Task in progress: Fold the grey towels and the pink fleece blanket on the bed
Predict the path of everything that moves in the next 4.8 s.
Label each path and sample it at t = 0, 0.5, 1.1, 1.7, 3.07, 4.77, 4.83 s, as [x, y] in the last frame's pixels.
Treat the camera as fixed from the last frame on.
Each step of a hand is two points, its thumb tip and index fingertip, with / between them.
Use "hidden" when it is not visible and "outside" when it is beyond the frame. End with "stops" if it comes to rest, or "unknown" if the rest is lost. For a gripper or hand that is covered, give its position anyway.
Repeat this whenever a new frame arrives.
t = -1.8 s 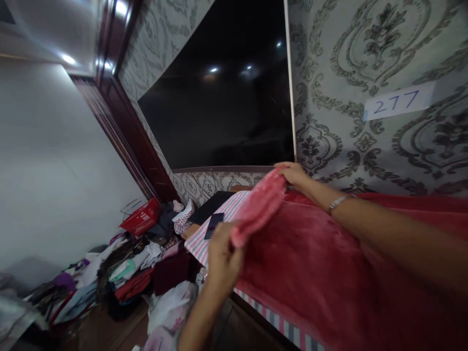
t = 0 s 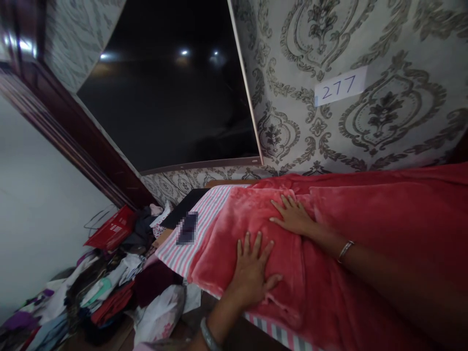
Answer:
pink fleece blanket: [303, 252] [303, 252] [303, 252] [304, 251] [299, 245] [383, 263] [404, 267]
left hand: [280, 276]/[272, 238] [314, 329]/[311, 277] [298, 336]/[304, 307] [212, 264]/[213, 261] [252, 175]/[248, 173] [406, 176]/[409, 174] [402, 183]/[405, 182]
right hand: [269, 217]/[272, 199] [268, 210]/[267, 197] [267, 239]/[265, 218] [286, 289]/[270, 258] [268, 273]/[256, 240] unknown

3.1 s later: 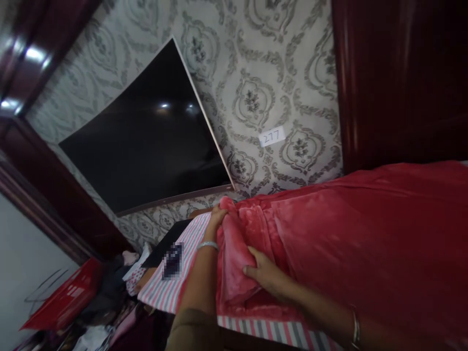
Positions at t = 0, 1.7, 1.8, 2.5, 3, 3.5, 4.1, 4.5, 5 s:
pink fleece blanket: [271, 252] [333, 256] [340, 253] [340, 253] [332, 248] [357, 216] [348, 244] [354, 245] [355, 239]
left hand: [229, 200]/[226, 200] [326, 189]/[327, 187] [326, 194]/[327, 193] [334, 188]/[331, 186] [303, 153]/[294, 150] [259, 161]/[251, 161] [263, 274]/[273, 266] [270, 272]/[274, 262] [317, 264]/[304, 237]

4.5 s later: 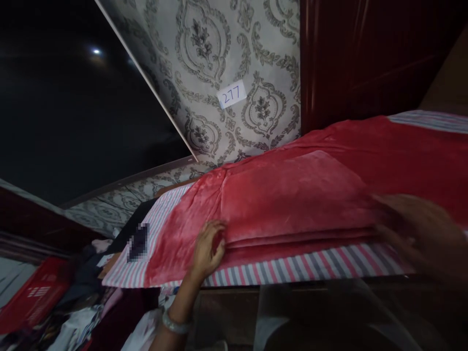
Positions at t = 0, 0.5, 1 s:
left hand: [224, 239]/[228, 230] [266, 223]/[258, 202] [259, 222]/[254, 202]
right hand: [372, 225]/[367, 197] [312, 212]/[306, 191] [311, 211]/[306, 192]

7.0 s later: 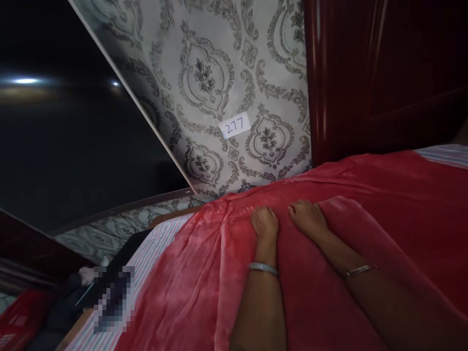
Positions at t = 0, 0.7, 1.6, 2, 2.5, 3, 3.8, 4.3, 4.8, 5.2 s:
pink fleece blanket: [303, 273] [306, 272] [313, 281] stops
left hand: [266, 210]/[266, 211] [269, 213]/[269, 211] [239, 234]/[237, 223] [245, 236]/[241, 223] [298, 285]/[287, 253] [301, 286]/[287, 255] [253, 297]/[246, 268] [254, 299]/[247, 269] [254, 297]/[247, 270] outside/[320, 312]
right hand: [290, 207]/[291, 210] [291, 208]/[292, 211] [343, 218]/[334, 207] [331, 224]/[326, 208] [313, 274]/[304, 248] [313, 275]/[305, 249] [383, 306]/[361, 263] unknown

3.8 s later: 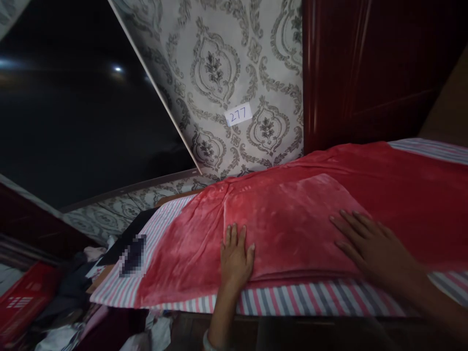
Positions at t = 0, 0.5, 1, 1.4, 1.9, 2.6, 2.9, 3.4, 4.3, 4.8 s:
left hand: [248, 246]/[243, 228] [249, 248]/[244, 229] [249, 244]/[244, 228] [300, 280]/[296, 248] [297, 279]/[295, 251] [300, 287]/[294, 251] [276, 206]/[270, 191] [280, 211]/[270, 198] stops

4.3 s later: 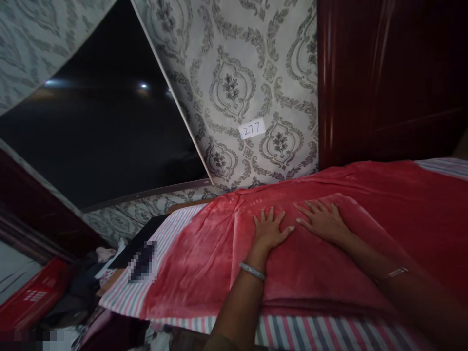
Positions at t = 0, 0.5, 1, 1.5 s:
left hand: [295, 227]/[283, 212] [293, 230]/[281, 213] [293, 277]/[286, 249] [290, 274]/[284, 247]
right hand: [298, 218]/[295, 206] [302, 223]/[299, 207] [329, 269]/[321, 245] [330, 266]/[320, 241]

